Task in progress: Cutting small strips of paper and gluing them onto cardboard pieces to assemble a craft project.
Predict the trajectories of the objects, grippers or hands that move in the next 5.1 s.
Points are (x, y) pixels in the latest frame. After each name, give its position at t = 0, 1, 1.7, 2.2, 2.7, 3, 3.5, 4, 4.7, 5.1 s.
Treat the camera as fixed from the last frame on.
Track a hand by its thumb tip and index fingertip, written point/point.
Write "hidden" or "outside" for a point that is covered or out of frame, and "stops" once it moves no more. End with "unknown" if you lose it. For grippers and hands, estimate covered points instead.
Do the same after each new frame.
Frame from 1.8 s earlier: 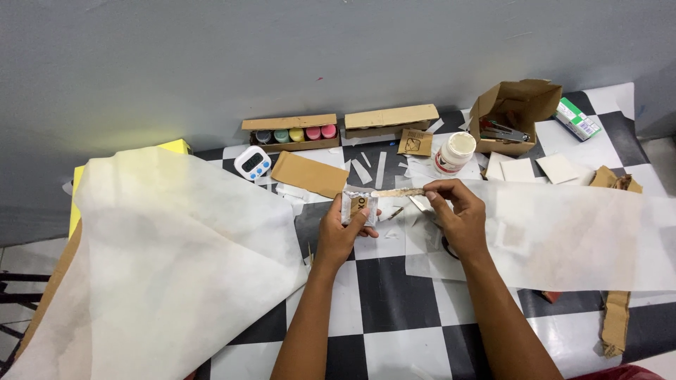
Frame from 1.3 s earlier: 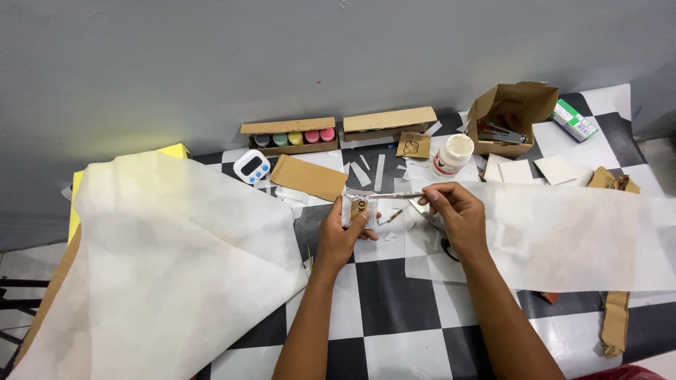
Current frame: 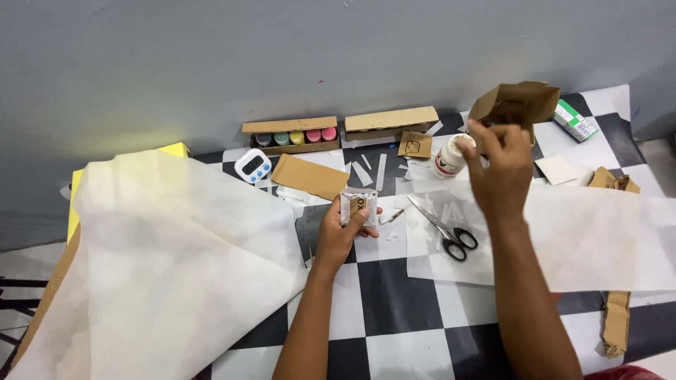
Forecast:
white paper-wrapped cardboard square: (359, 207) (371, 215) (377, 223) (378, 228) (378, 229) (375, 228) (378, 234) (378, 235) (374, 228) (373, 229)
left hand: (366, 210)/(363, 204) (363, 208)/(376, 216) (385, 229)/(384, 226) (385, 235)/(380, 234) (382, 234)/(377, 233) (381, 236)/(377, 233) (373, 217)/(382, 232) (376, 216)/(375, 236) (368, 209)/(369, 230) (373, 210)/(372, 229)
right hand: (459, 140)/(472, 126) (385, 213)/(385, 203) (391, 197)/(382, 219) (380, 215)/(384, 223) (378, 220)/(381, 223) (377, 222)/(381, 223) (381, 221)/(385, 221) stops

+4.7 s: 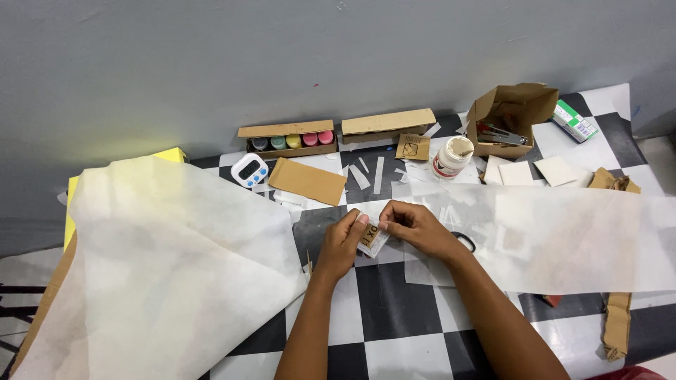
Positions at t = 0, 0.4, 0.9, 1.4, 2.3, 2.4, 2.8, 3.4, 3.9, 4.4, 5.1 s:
white paper-wrapped cardboard square: (371, 235) (370, 236) (379, 228) (379, 229) (374, 224) (370, 222) (392, 194) (403, 182) (376, 189) (378, 195) (335, 190)
left hand: (364, 216)/(366, 237) (370, 217)/(369, 236) (370, 218)/(373, 230) (369, 217)/(373, 229) (368, 216)/(368, 219) (364, 216)/(363, 218) (342, 208)/(327, 190) (344, 211)/(333, 207) (342, 209)/(328, 204) (341, 211)/(328, 199) (317, 214)/(318, 201)
right hand: (380, 225)/(381, 227) (379, 225)/(382, 226) (383, 212)/(383, 214) (384, 213)/(382, 214) (381, 218)/(380, 214) (380, 224)/(380, 215) (396, 196)/(398, 188) (401, 192)/(404, 185) (391, 202)/(390, 192) (392, 202)/(393, 190) (341, 194)/(342, 175)

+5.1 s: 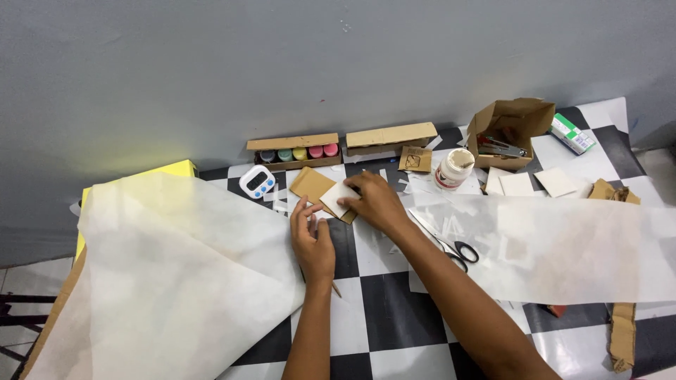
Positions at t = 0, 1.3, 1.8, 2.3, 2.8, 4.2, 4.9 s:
white paper-wrapped cardboard square: (339, 198) (365, 223) (365, 224) (368, 232) (366, 229) (364, 225) (365, 213)
brown cardboard strip with folded end: (320, 191) (359, 194) (359, 195) (364, 199) (363, 197) (357, 191) (377, 178)
left hand: (322, 221)/(323, 208) (362, 215)/(360, 228) (362, 217)/(361, 224) (361, 217)/(360, 233) (367, 218)/(363, 227) (343, 213)/(357, 216) (364, 217)/(363, 198)
right hand: (345, 202)/(345, 183) (375, 220)/(379, 222) (373, 222)/(377, 219) (376, 215)/(379, 220) (376, 215)/(377, 221) (372, 232)/(369, 205) (369, 222)/(380, 198)

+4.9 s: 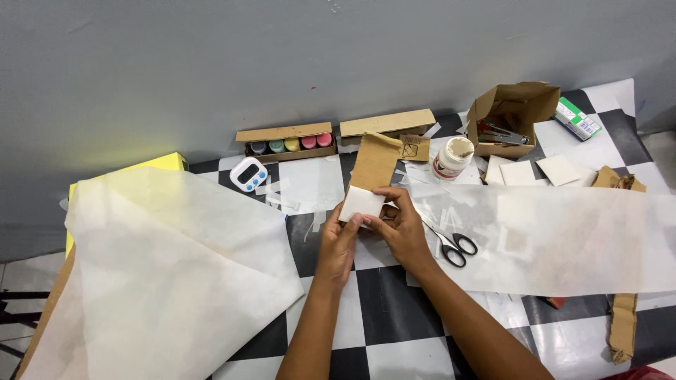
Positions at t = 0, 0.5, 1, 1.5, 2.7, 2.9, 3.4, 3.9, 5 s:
white paper-wrapped cardboard square: (361, 207) (347, 208) (347, 207) (336, 212) (339, 212) (330, 209) (325, 208) (305, 207) (315, 210)
brown cardboard strip with folded end: (373, 171) (367, 176) (368, 175) (365, 199) (375, 203) (364, 195) (358, 190) (330, 181) (345, 185)
black-handled scissors: (438, 234) (438, 234) (438, 234) (438, 234) (433, 234) (433, 233) (433, 238) (368, 242) (360, 237)
long translucent white paper sheet: (545, 240) (545, 240) (545, 240) (545, 240) (545, 240) (545, 240) (545, 240) (545, 240) (531, 244)
left hand: (360, 212)/(359, 191) (340, 208)/(349, 199) (348, 211)/(342, 193) (335, 213)/(336, 209) (337, 212)/(343, 208) (327, 210)/(322, 192) (322, 209)/(319, 194) (301, 205)/(304, 195) (311, 209)/(312, 198)
right hand: (365, 216)/(377, 191) (352, 235)/(362, 193) (351, 232)/(362, 190) (352, 231)/(360, 214) (417, 217)/(417, 209) (458, 251)/(454, 242) (442, 261)/(440, 240) (378, 269)/(375, 242) (365, 258)/(360, 232)

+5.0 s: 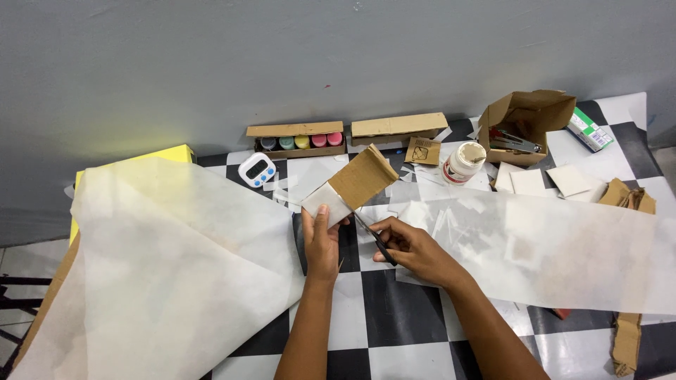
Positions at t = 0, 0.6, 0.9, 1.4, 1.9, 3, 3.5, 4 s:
white paper-wrapped cardboard square: (326, 206) (327, 206) (326, 206) (327, 206) (326, 206) (334, 207) (340, 208) (341, 207)
brown cardboard strip with folded end: (357, 183) (359, 182) (359, 183) (361, 184) (359, 182) (370, 183) (376, 184) (365, 171)
black-handled scissors: (375, 234) (370, 232) (369, 231) (369, 230) (368, 228) (368, 221) (370, 221) (375, 221)
left hand: (323, 205)/(324, 194) (324, 206)/(323, 191) (324, 208)/(321, 191) (325, 208)/(320, 190) (324, 208)/(316, 188) (331, 208)/(334, 195) (337, 209)/(339, 196) (340, 208)/(348, 205)
right hand: (373, 256)/(369, 231) (373, 256)/(368, 229) (373, 258)/(368, 231) (374, 254)/(369, 229) (373, 251)/(369, 228) (374, 250)/(374, 225) (374, 247)/(376, 223) (379, 242)/(380, 222)

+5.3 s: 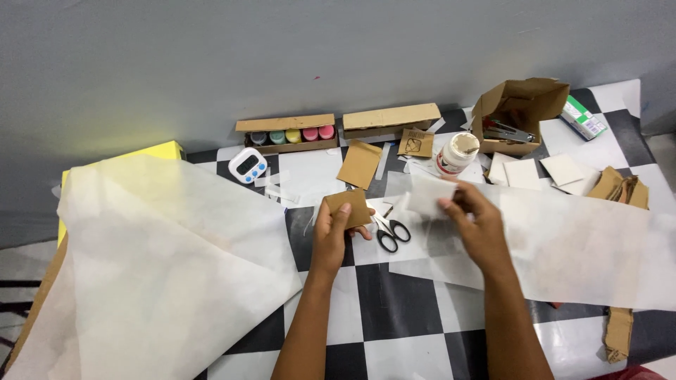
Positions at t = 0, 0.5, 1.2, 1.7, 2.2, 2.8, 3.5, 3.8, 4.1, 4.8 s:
white paper-wrapped cardboard square: (431, 196) (511, 183) stops
brown cardboard strip with folded end: (359, 165) (359, 165) (360, 164) (357, 186) (363, 184) (359, 200) (366, 206) (381, 177) (368, 176) (370, 183)
brown cardboard square: (348, 208) (335, 200) (334, 198) (315, 198) (323, 195) (336, 197) (337, 208) (309, 202) (312, 201) (323, 202)
left hand: (346, 205)/(351, 200) (335, 210)/(335, 193) (335, 214)/(335, 193) (321, 197)/(315, 188) (323, 197)/(323, 190) (356, 202)/(349, 197) (364, 211)/(346, 203) (323, 198)/(314, 194) (317, 196)/(313, 191) (324, 200)/(325, 193)
right hand: (442, 203)/(444, 183) (526, 190)/(562, 169) (367, 183)/(366, 166) (381, 191)/(376, 166) (383, 193)/(393, 169) (368, 204)/(372, 199) (371, 208)/(380, 206) (389, 186)/(395, 167) (392, 188)/(394, 164) (418, 201)/(420, 176)

